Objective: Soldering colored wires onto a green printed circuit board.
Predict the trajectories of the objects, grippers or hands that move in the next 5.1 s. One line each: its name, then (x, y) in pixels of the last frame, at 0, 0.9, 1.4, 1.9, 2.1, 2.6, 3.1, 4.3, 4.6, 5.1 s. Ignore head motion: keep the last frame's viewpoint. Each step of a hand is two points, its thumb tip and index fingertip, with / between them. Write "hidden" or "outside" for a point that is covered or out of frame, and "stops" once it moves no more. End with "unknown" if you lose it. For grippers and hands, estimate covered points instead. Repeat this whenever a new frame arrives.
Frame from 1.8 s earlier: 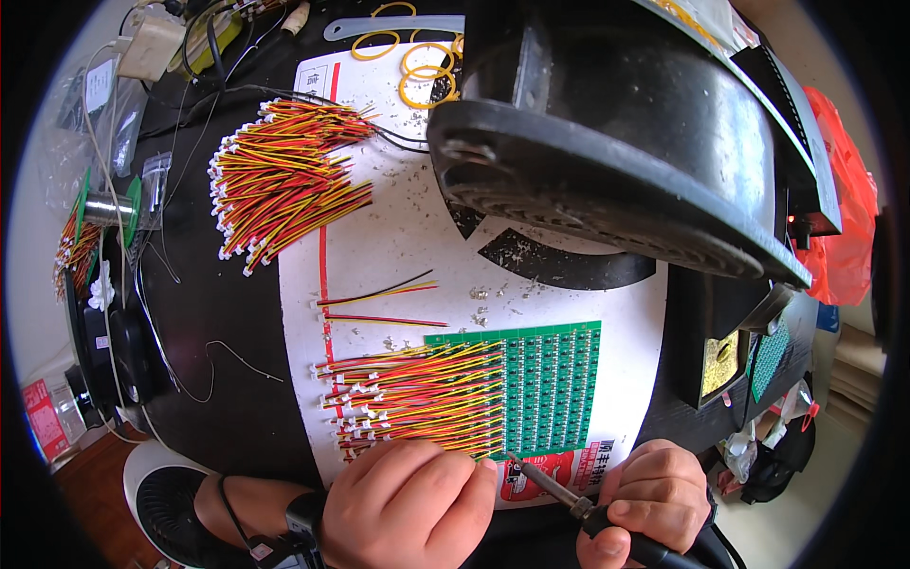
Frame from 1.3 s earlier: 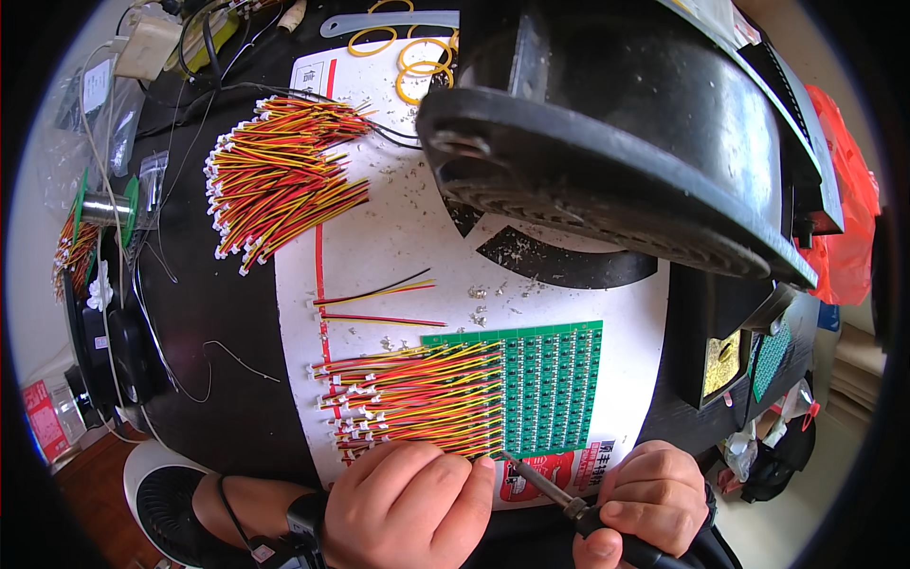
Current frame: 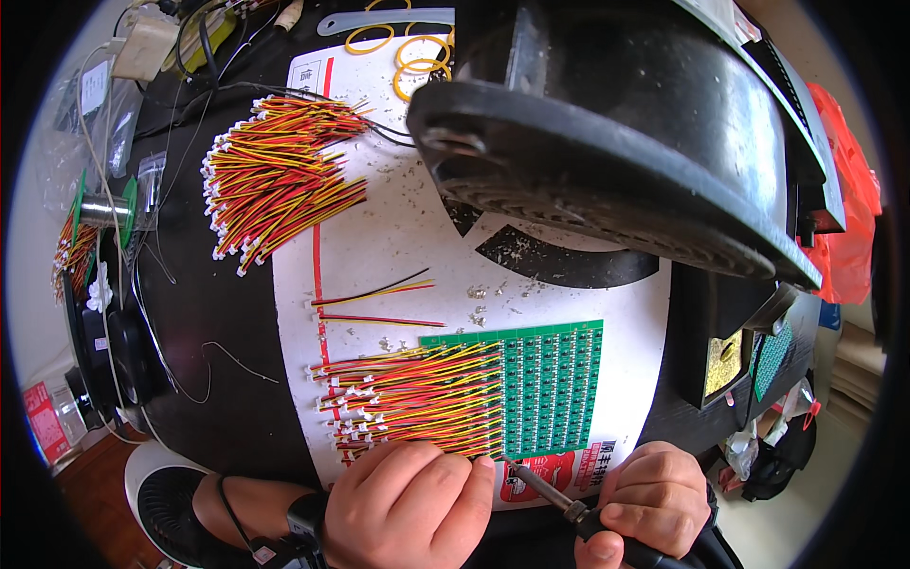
black-handled soldering iron: (590, 523) (607, 536) (597, 522) (587, 523) (596, 525) (593, 527) (604, 532) (774, 456) (715, 472) (707, 486)
left hand: (474, 477)/(475, 468) (482, 481)/(483, 472) (462, 480)/(485, 464) (450, 476)/(478, 461) (462, 477)/(488, 460) (475, 484)/(493, 463) (475, 480)/(496, 462) (467, 478)/(462, 419) (317, 316)/(320, 303) (316, 320)/(312, 308)
right hand: (591, 530)/(623, 516) (609, 553)/(640, 529) (605, 537)/(635, 517) (601, 533)/(633, 517) (596, 533)/(627, 517) (594, 539)/(622, 522) (599, 543)/(632, 525) (753, 496)/(785, 461) (676, 508)/(687, 488) (664, 503)/(672, 481)

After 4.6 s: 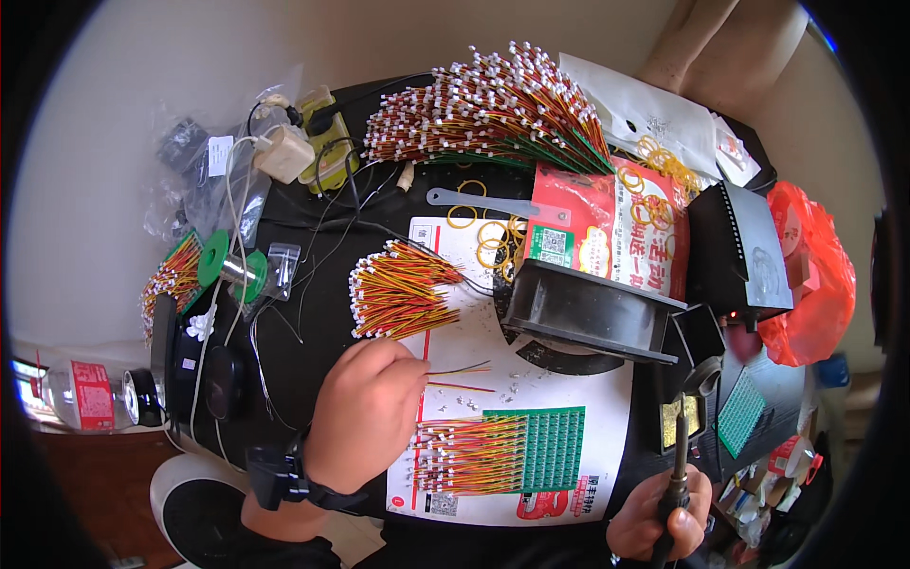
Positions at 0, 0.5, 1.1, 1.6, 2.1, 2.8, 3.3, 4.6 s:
black-handled soldering iron: (675, 495) (671, 506) (666, 492) (662, 494) (654, 496) (645, 502) (633, 505) (669, 500)
red-yellow-black wire lead with white connector: (454, 371) (453, 369) (455, 369) (445, 364) (525, 455) (495, 426) (514, 447) (500, 443)
left hand: (415, 380)/(420, 372) (412, 382)/(414, 375) (414, 384)/(422, 372) (409, 384)/(414, 377) (492, 448)/(516, 434) (486, 437)/(490, 435) (492, 440)/(508, 429) (497, 449)/(510, 440)
right hand: (647, 522)/(654, 508) (637, 520)/(643, 503) (640, 533)/(670, 507) (637, 529)/(667, 504) (630, 529)/(658, 502) (636, 535)/(655, 485) (634, 519)/(656, 487) (693, 515)/(697, 476)

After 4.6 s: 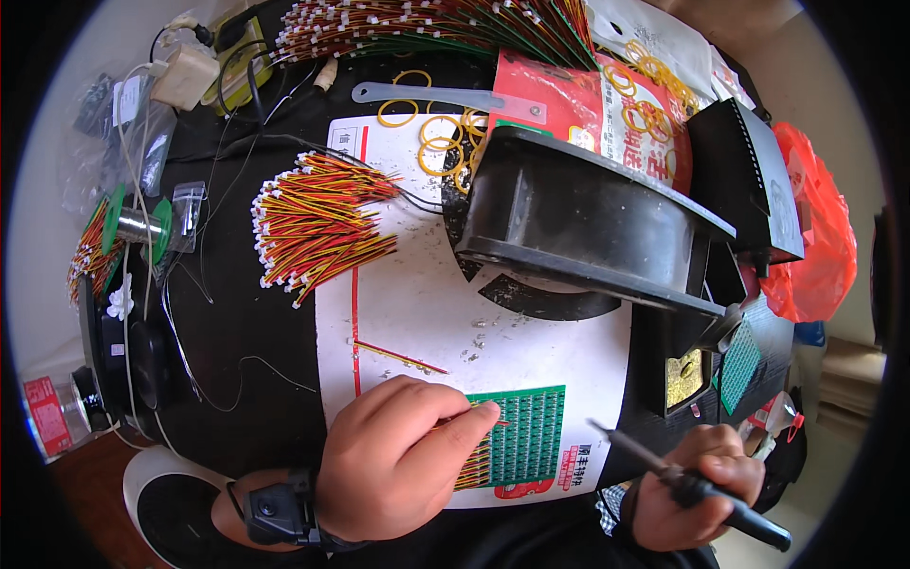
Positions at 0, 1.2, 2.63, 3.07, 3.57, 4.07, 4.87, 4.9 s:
black-handled soldering iron: (685, 488) (595, 472) (609, 465) (604, 467) (594, 465) stops
left hand: (466, 425)/(482, 417) (463, 440)/(487, 413) (466, 442)/(495, 410) (474, 440)/(496, 419) (469, 439)/(496, 418) (469, 440)/(496, 418) (478, 445)/(496, 423) (481, 443)/(492, 422)
right hand: (717, 511)/(715, 456) (570, 487)/(612, 458) (602, 480)/(636, 447) (599, 482)/(631, 453) (590, 477)/(622, 450) (586, 482)/(615, 456) (569, 486)/(614, 462) (568, 485)/(613, 462)

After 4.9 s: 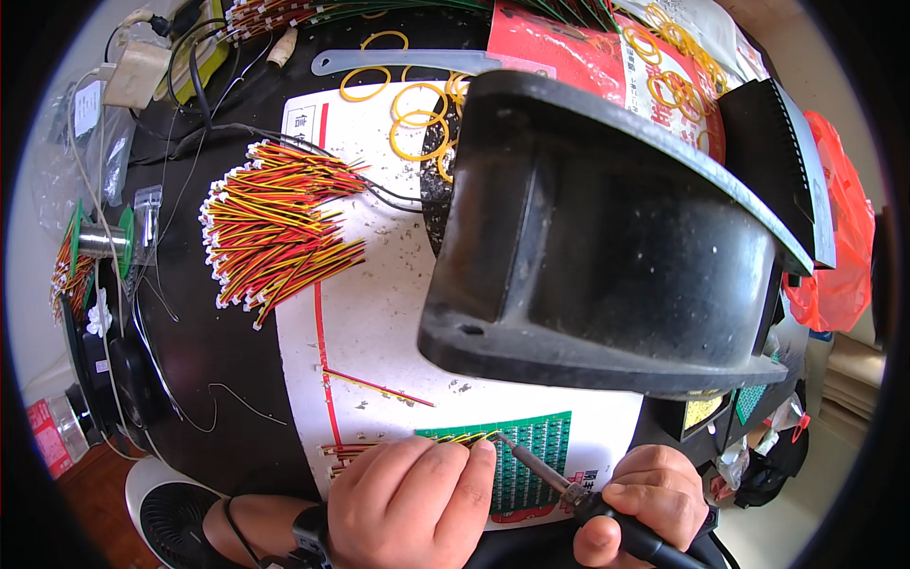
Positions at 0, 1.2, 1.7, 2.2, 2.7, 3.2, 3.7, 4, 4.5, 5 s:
black-handled soldering iron: (593, 508) (592, 514) (604, 516) (596, 512) (595, 511) (597, 521) (621, 516) (621, 520) (630, 514) (619, 513)
red-yellow-black wire lead with white connector: (378, 387) (378, 387) (378, 387) (378, 387) (378, 387) (378, 387) (378, 387) (376, 386) (482, 500) (494, 496)
left hand: (471, 477)/(483, 456) (476, 481)/(482, 458) (475, 477)/(481, 455) (460, 467)/(480, 449) (456, 465)/(478, 447) (463, 468)/(475, 454) (335, 399)/(346, 376) (320, 392)/(329, 379) (429, 476)/(441, 473) (463, 481)/(488, 481)
right hand: (565, 530)/(617, 499) (587, 533)/(622, 502) (601, 529)/(634, 497) (593, 523)/(626, 496) (570, 528)/(616, 502) (603, 537)/(631, 503) (622, 530)/(642, 494) (622, 531)/(645, 496) (633, 526)/(656, 493) (616, 520)/(641, 495)

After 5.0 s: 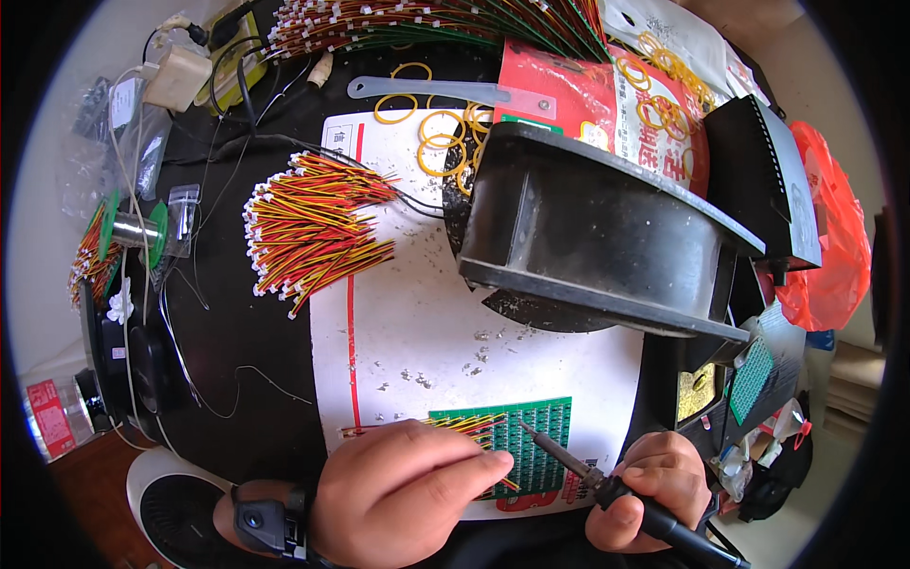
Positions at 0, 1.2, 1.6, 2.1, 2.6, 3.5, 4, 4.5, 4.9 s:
black-handled soldering iron: (613, 492) (585, 489) (598, 495) (590, 493) (586, 491) (592, 496) (590, 493) (586, 494) (586, 501)
red-yellow-black wire lead with white connector: (495, 475) (471, 429) stops
left hand: (467, 462)/(489, 458) (454, 459)/(475, 437) (459, 460)/(481, 437) (467, 468)/(491, 445) (476, 460)/(480, 447) stops
right hand: (610, 497)/(633, 475) (581, 498)/(613, 476) (598, 500)/(624, 479) (590, 500)/(618, 479) (586, 497)/(613, 477) (590, 504)/(616, 481) (593, 499)/(617, 478) (589, 500)/(612, 478) (588, 510)/(614, 486)

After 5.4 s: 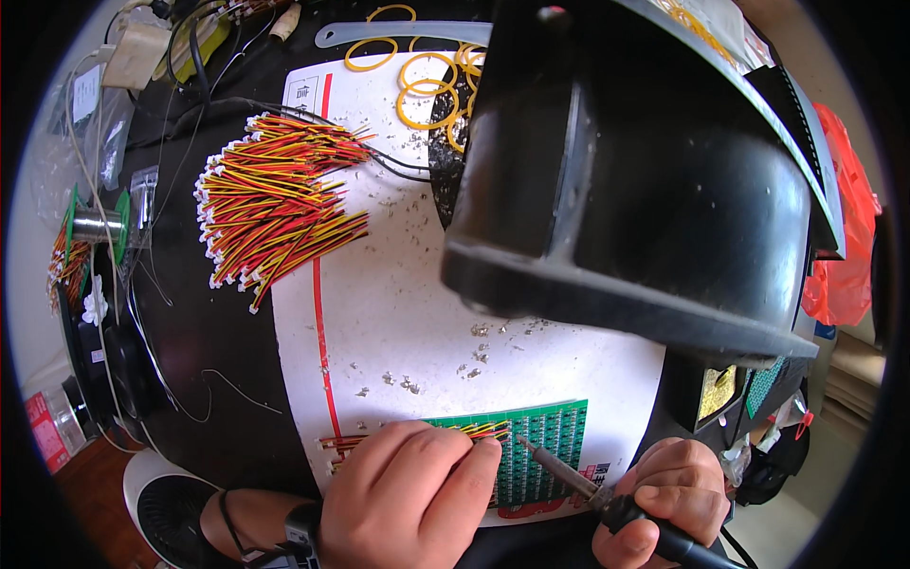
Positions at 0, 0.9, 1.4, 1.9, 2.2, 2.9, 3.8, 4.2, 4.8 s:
black-handled soldering iron: (620, 512) (604, 506) (613, 509) (648, 525) (634, 506) stops
small bunch of colored wire leads: hidden hidden hidden hidden hidden (289, 198) (280, 197) (256, 195) (379, 295)
left hand: (467, 463)/(480, 450) (478, 454)/(487, 441) (470, 460)/(475, 445) (481, 459)/(500, 436) (234, 296)/(225, 232) (249, 226)/(262, 171) (238, 206)/(238, 186) (207, 256)/(218, 211) (346, 347)/(350, 286)
right hand: (621, 529)/(648, 499) (607, 515)/(636, 487) (623, 526)/(650, 493) (670, 538)/(683, 501) (636, 521)/(653, 479) (617, 508)/(648, 481) (608, 497)/(639, 478) (614, 497)/(643, 476) (622, 506)/(650, 479)

